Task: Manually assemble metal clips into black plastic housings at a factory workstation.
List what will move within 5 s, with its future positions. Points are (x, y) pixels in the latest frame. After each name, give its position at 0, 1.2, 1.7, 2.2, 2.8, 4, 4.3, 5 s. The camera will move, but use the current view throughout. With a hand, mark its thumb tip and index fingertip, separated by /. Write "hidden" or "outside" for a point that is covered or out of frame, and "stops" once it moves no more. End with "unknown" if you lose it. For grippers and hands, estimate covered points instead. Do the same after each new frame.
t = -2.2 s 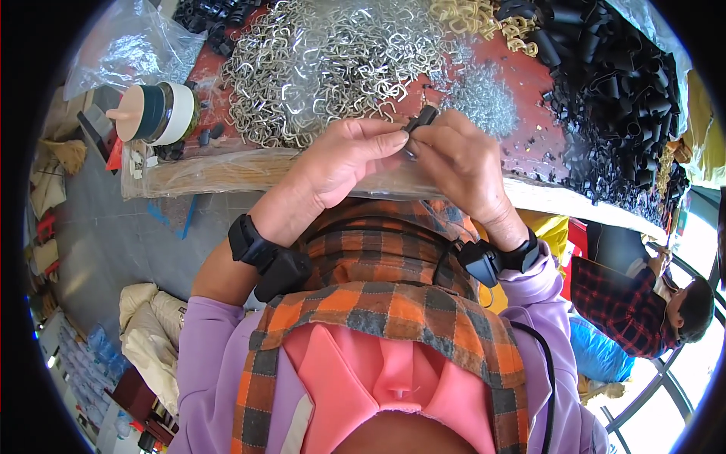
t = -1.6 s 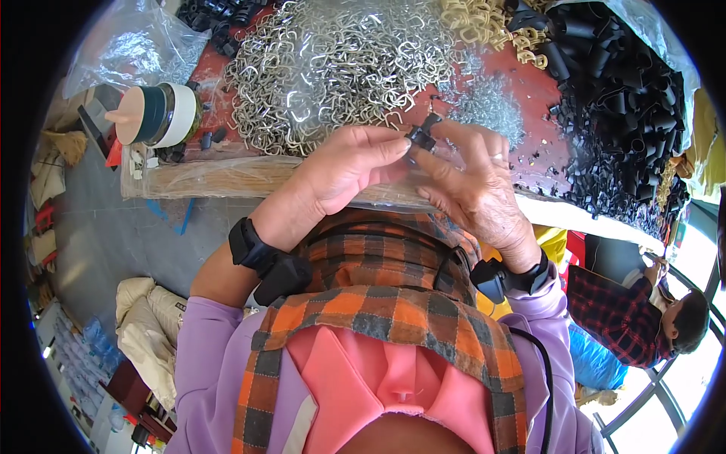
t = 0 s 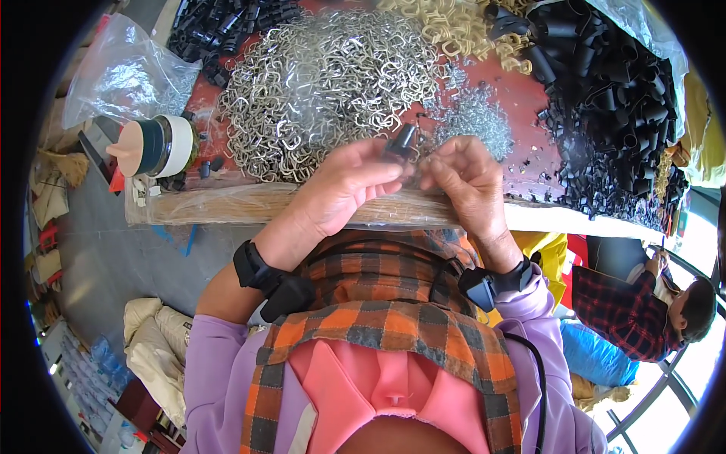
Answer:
black plastic core with stem: (399, 146) (391, 150) (394, 154) (399, 158) (415, 171) (428, 179) (423, 169) (379, 150)
silver metal clip: (415, 177) (421, 157) (429, 156) hidden hidden hidden hidden hidden
left hand: (394, 164)/(405, 150) (416, 162)/(412, 157) (423, 163)/(419, 158) (426, 171)/(424, 167) (410, 150)/(432, 151) (425, 186)/(436, 172) (409, 176)/(421, 165) (361, 155)/(377, 149)
right hand: (437, 162)/(437, 156) (432, 166)/(438, 155) (436, 167)/(440, 153) (437, 181)/(438, 169) (446, 179)/(449, 173) (437, 198)/(440, 191) (430, 188)/(430, 179) (417, 150)/(421, 151)

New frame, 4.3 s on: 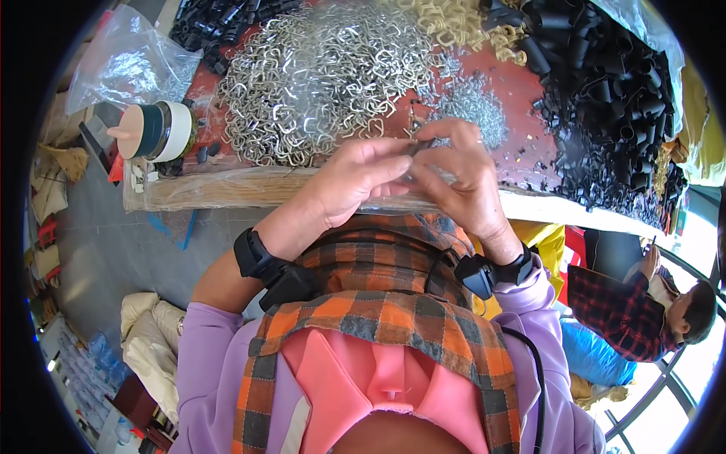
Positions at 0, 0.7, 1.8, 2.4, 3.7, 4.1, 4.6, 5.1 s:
black plastic core with stem: (417, 151) (374, 131) (403, 129) (413, 142) (377, 139) (366, 127) (370, 128) (377, 127)
assembled black cylindrical housing: hidden hidden hidden hidden hidden (647, 262) (647, 262) (620, 242)
left hand: (404, 157)/(417, 148) (355, 135)/(372, 131) (383, 137)/(405, 124) (391, 148)/(408, 138) (366, 148)/(379, 138) (351, 137)/(364, 128) (356, 136)/(368, 127) (362, 134)/(374, 126)
right hand: (425, 169)/(424, 160) (413, 135)/(417, 135) (426, 144)/(425, 146) (436, 148)/(438, 149) (487, 72)/(488, 58) (466, 55)/(468, 37) (472, 82)/(486, 61) (605, 241)/(618, 229)

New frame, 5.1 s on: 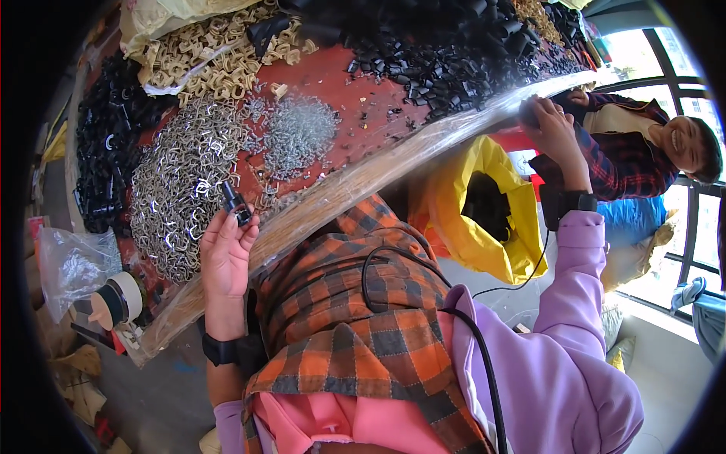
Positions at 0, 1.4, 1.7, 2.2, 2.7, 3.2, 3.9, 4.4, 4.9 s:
assembled black cylindrical housing: (531, 112) (319, 162) (328, 161) (374, 150) (372, 165) (459, 147) hidden hidden hidden
right hand: (526, 124)/(530, 102) (378, 178)/(363, 141) (358, 194)/(351, 153) (353, 202)/(346, 163) (336, 217)/(326, 177) (433, 186)/(428, 150) (486, 202)/(487, 193) (289, 207)/(284, 203) (293, 90)/(289, 83)

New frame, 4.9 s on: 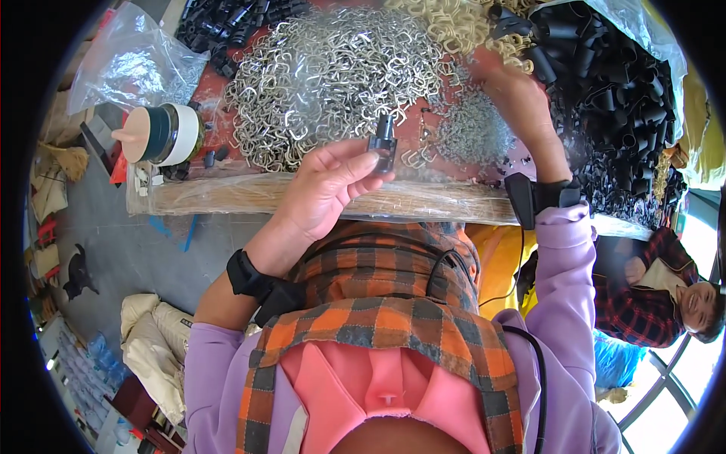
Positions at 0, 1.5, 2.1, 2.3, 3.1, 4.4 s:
black plastic core with stem: (382, 144) (398, 166) (419, 165) (422, 162) hidden (417, 169)
small beige plastic clip: hidden (381, 173) (407, 170) (419, 165) hidden hidden
small black plastic insert: hidden hidden (504, 155) (462, 177) hidden hidden
left hand: (366, 156)/(380, 144) (389, 171)/(396, 167) (408, 174)/(415, 164) (410, 177)/(415, 167) unknown
right hand: (493, 87)/(495, 79) (560, 158)/(564, 152) (515, 158)/(504, 153) (471, 177)/(458, 165) (553, 137)/(555, 126) (545, 83)/(553, 71)

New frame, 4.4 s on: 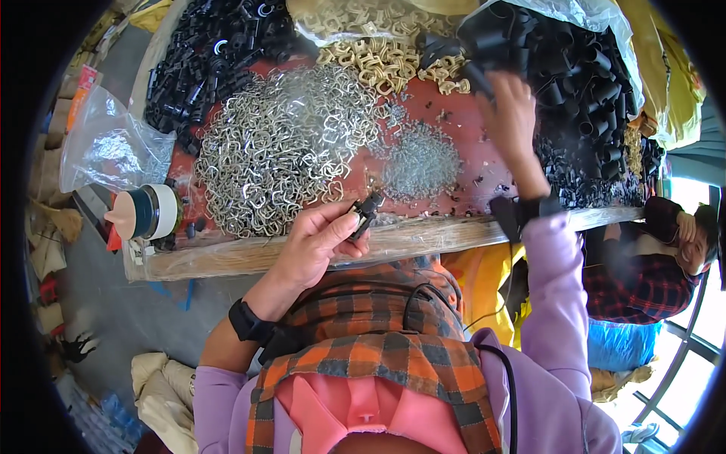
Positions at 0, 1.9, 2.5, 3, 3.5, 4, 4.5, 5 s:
black plastic core with stem: (363, 216) (379, 244) (388, 251) (385, 246) hidden hidden hidden hidden
black cylindrical sleeve: (478, 81) (409, 254) (408, 257) (412, 255) (420, 266) (423, 279) (426, 275) (538, 295)
left hand: (354, 220)/(367, 218) (393, 251)/(394, 238) (390, 243)/(392, 241) (396, 247)/(396, 235) (406, 251)/(407, 228) (415, 277)/(421, 232) (415, 280)/(420, 227) (311, 153)/(318, 125)
right hand: (483, 97)/(489, 83) (417, 233)/(408, 228) (421, 225)/(412, 220) (430, 226)/(417, 220) (414, 268)/(405, 228) (410, 310)/(397, 237) (443, 288)/(406, 241) (560, 290)/(546, 277)

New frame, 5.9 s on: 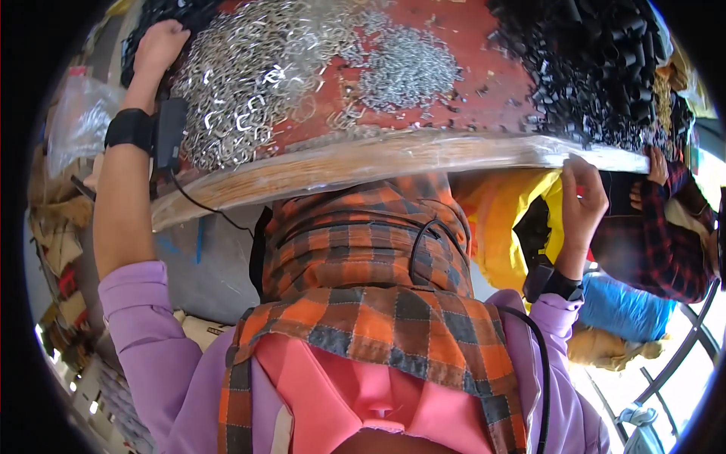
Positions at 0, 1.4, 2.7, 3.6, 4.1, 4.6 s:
black plastic core with stem: hidden (375, 140) (384, 138) (302, 132) (268, 130) (289, 117)
left hand: (184, 32)/(175, 32) (395, 147)/(390, 144) (367, 129)/(397, 131) (288, 139)/(312, 131) (252, 139)/(275, 127) (271, 130)/(294, 116)
right hand: (566, 167)/(569, 160) (405, 144)/(397, 145) (404, 151)/(402, 140) (349, 116)/(344, 107) (329, 104)/(326, 97) (338, 91)/(334, 102)

